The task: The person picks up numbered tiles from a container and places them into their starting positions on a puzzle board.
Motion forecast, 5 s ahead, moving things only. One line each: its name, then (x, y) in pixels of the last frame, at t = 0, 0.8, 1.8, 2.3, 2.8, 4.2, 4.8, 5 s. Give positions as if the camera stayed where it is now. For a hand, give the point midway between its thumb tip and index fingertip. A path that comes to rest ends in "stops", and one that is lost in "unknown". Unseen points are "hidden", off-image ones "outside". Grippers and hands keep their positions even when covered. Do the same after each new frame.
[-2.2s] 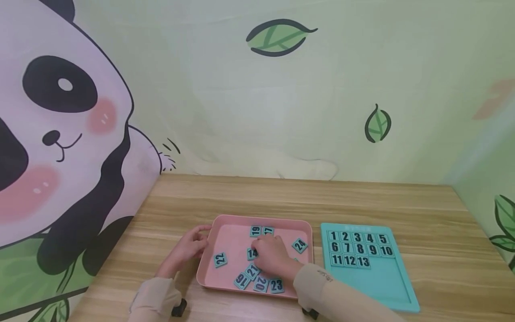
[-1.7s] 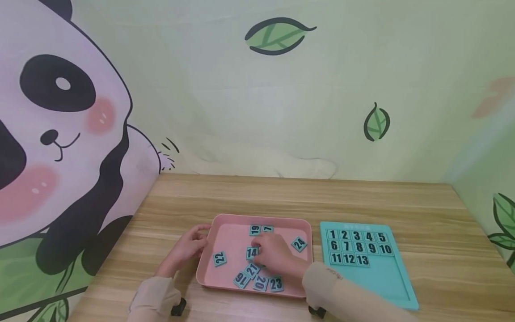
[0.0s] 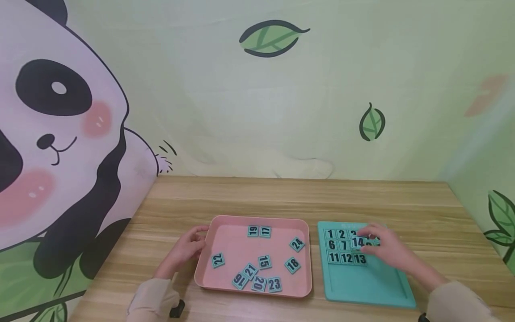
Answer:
teal number tile 14: (358, 241) (374, 259) stops
teal number tile 15: (265, 262) (265, 262) (265, 262) (265, 262) (265, 262) (280, 256) (319, 251) (334, 250)
right hand: (347, 235) (361, 250) (328, 239) (296, 240) (267, 252) (274, 249) (310, 243) (324, 242)

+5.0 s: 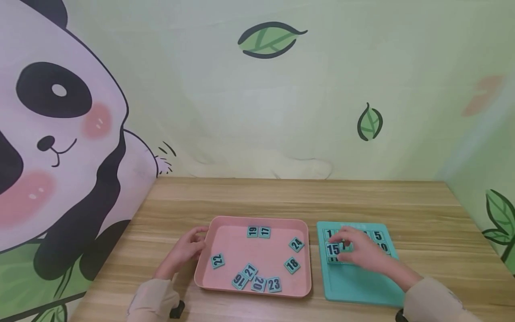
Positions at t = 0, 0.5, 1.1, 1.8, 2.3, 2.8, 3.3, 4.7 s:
teal number tile 15: (333, 250) (366, 246) (386, 256) (387, 260) stops
right hand: (323, 242) (354, 239) (371, 247) (374, 251) (368, 248) (334, 231) (292, 231) (249, 245)

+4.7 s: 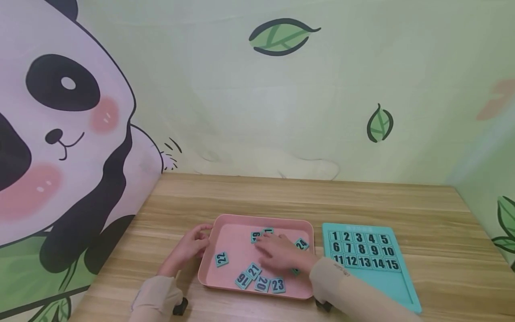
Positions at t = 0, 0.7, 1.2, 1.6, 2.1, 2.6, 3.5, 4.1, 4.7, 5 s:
teal number tile 16: (244, 281) (244, 281) (244, 281) (244, 281) (251, 282) (257, 281) (260, 283) (262, 270) (295, 257) (317, 254)
teal number tile 19: (257, 237) (262, 249) (259, 254) stops
right hand: (253, 245) (262, 242) (257, 245) (249, 261) (244, 268) (251, 272) (257, 271) (257, 262) (290, 250) (309, 248)

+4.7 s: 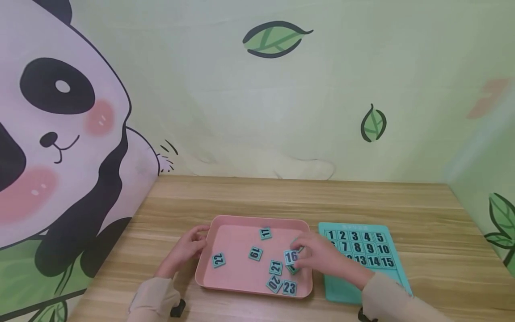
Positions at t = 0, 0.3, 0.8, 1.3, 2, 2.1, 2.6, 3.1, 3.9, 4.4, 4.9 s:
teal number tile 16: (291, 257) (313, 253) (339, 259) (341, 272) (337, 272) stops
teal number tile 17: (266, 233) (266, 233) (266, 233) (266, 233) (266, 233) (266, 233) (266, 233) (267, 235) (272, 244) (272, 248) (277, 245)
right hand: (286, 250) (305, 248) (329, 251) (331, 263) (319, 256) (314, 250) (273, 238) (263, 237) (266, 237) (266, 239) (271, 239)

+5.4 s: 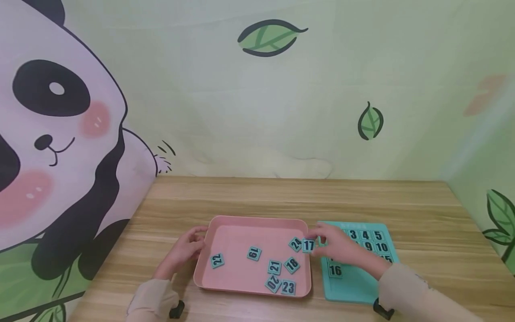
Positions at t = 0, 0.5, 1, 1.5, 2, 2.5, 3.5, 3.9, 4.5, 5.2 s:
teal number tile 17: (309, 246) (339, 255) (350, 270) stops
teal number tile 18: (291, 265) (291, 265) (291, 265) (291, 265) (291, 265) (291, 265) (291, 264) (294, 253) (333, 250) (362, 267)
right hand: (300, 238) (328, 248) (338, 262) (336, 261) (319, 246) (292, 249) (285, 255) (288, 247) (323, 242) (350, 258)

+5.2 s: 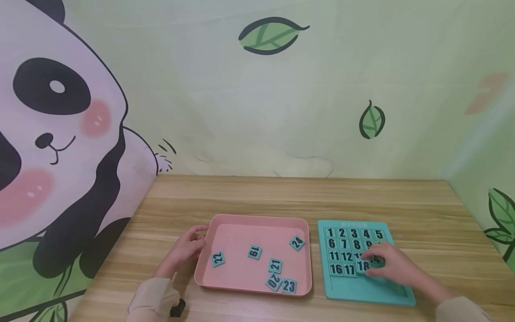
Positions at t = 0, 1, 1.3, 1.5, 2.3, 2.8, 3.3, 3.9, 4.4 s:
teal number tile 19: (255, 252) (255, 252) (255, 252) (255, 252) (255, 252) (247, 258) (243, 265) (230, 269) (234, 271)
right hand: (351, 257) (342, 251) (329, 246) (317, 244) (262, 244) (247, 252) (244, 254) (230, 261) (233, 263)

